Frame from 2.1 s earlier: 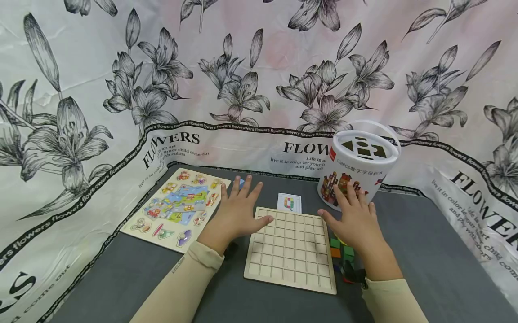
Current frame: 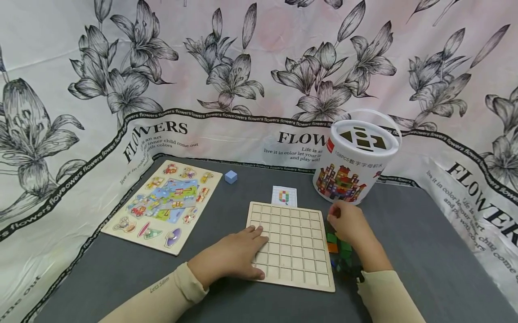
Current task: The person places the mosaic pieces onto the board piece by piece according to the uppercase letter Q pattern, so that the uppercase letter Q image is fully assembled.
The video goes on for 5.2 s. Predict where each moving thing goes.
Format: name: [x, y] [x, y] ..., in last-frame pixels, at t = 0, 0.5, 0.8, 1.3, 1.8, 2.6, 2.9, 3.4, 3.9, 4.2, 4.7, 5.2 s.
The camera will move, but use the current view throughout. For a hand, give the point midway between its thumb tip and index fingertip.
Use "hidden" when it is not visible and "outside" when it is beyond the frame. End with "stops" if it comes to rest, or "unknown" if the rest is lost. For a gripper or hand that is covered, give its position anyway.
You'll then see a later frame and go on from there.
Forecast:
yellow quarter-circle tile: [300, 218] [275, 213] [275, 215] stops
red square tile: [343, 228] [343, 228] [343, 228] [343, 228] [343, 228] [343, 228] [344, 227] [290, 215] [285, 219] stops
right hand: [329, 215] [279, 210] [279, 213] [277, 216] [333, 207] [348, 227] [348, 225] [298, 213] [291, 216] [290, 217] [309, 208] [345, 234]

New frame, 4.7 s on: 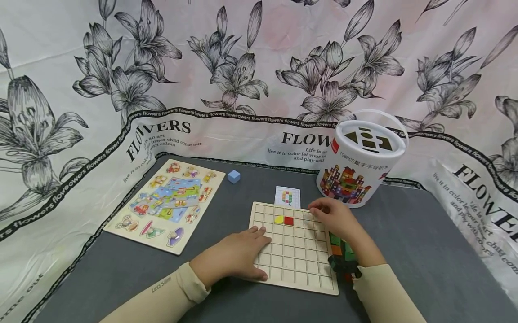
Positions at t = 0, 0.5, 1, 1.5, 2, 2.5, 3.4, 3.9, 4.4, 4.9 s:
yellow quarter-circle tile: [344, 238] [344, 238] [344, 238] [325, 214] [301, 221] stops
green square tile: [334, 240] [334, 240] [334, 240] [334, 240] [334, 240] [334, 240] [334, 240] [334, 240] [336, 239] [313, 226]
right hand: [313, 209] [349, 236] [347, 238] [323, 213] [308, 217] [305, 220] [314, 214] [339, 238] [339, 239] [317, 223]

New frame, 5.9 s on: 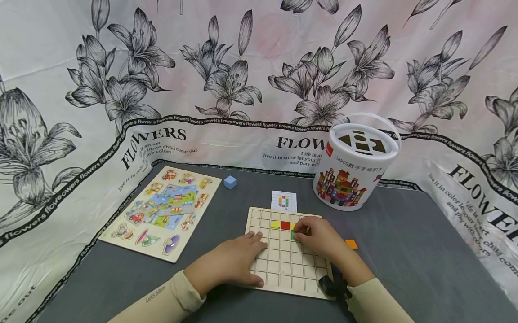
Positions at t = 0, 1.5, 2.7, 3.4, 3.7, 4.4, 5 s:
green square tile: hidden [343, 246] [296, 246] stops
orange square tile: [333, 254] [333, 254] [333, 254] [333, 254] [333, 254] [284, 226] [274, 232]
right hand: [298, 234] [342, 245] [300, 243] [334, 242] [336, 253] [290, 226] [278, 231]

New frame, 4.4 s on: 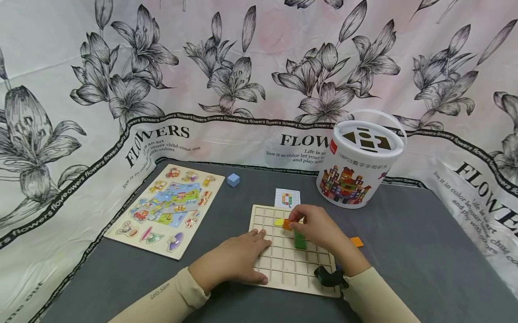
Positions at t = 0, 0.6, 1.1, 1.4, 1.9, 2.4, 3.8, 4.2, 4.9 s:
orange square tile: [287, 224] [278, 230] stops
orange square tile: [357, 242] [357, 242] [357, 242] [357, 242] [355, 242] [353, 242] [277, 240] stops
right hand: [294, 224] [282, 229] [282, 231] [287, 227] [356, 234] [357, 240] [281, 238] [283, 238] [349, 256]

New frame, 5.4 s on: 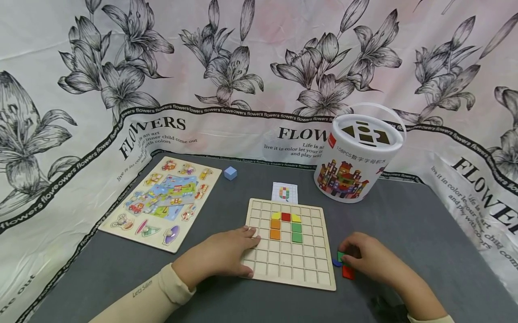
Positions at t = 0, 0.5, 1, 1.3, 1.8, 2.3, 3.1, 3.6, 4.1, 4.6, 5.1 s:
green quarter-circle tile: [341, 257] [342, 257] [294, 239] [276, 242] stops
red square tile: [348, 272] [348, 272] [348, 272] [348, 272] [348, 272] [348, 272] [348, 272] [348, 272] [345, 264] [344, 244] [286, 242]
right hand: [342, 255] [343, 256] [298, 236] [279, 240] [279, 243] [278, 247] [296, 235] [346, 259] [343, 265] [339, 247] [289, 239]

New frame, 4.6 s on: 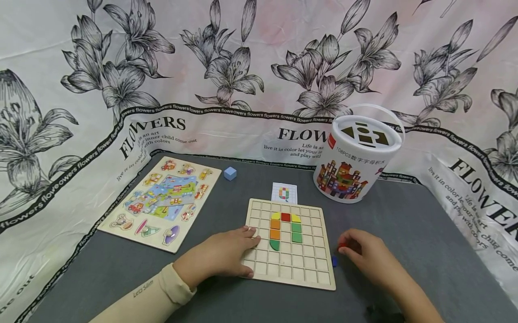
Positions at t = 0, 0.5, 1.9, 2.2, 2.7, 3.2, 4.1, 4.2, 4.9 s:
red square tile: [343, 244] [287, 242] [286, 247] stops
green quarter-circle tile: [352, 262] [352, 262] hidden hidden [350, 247] [299, 248] stops
right hand: [339, 247] [289, 239] [346, 242] [354, 249] [348, 245] [303, 241] [302, 248] [302, 248] [336, 258]

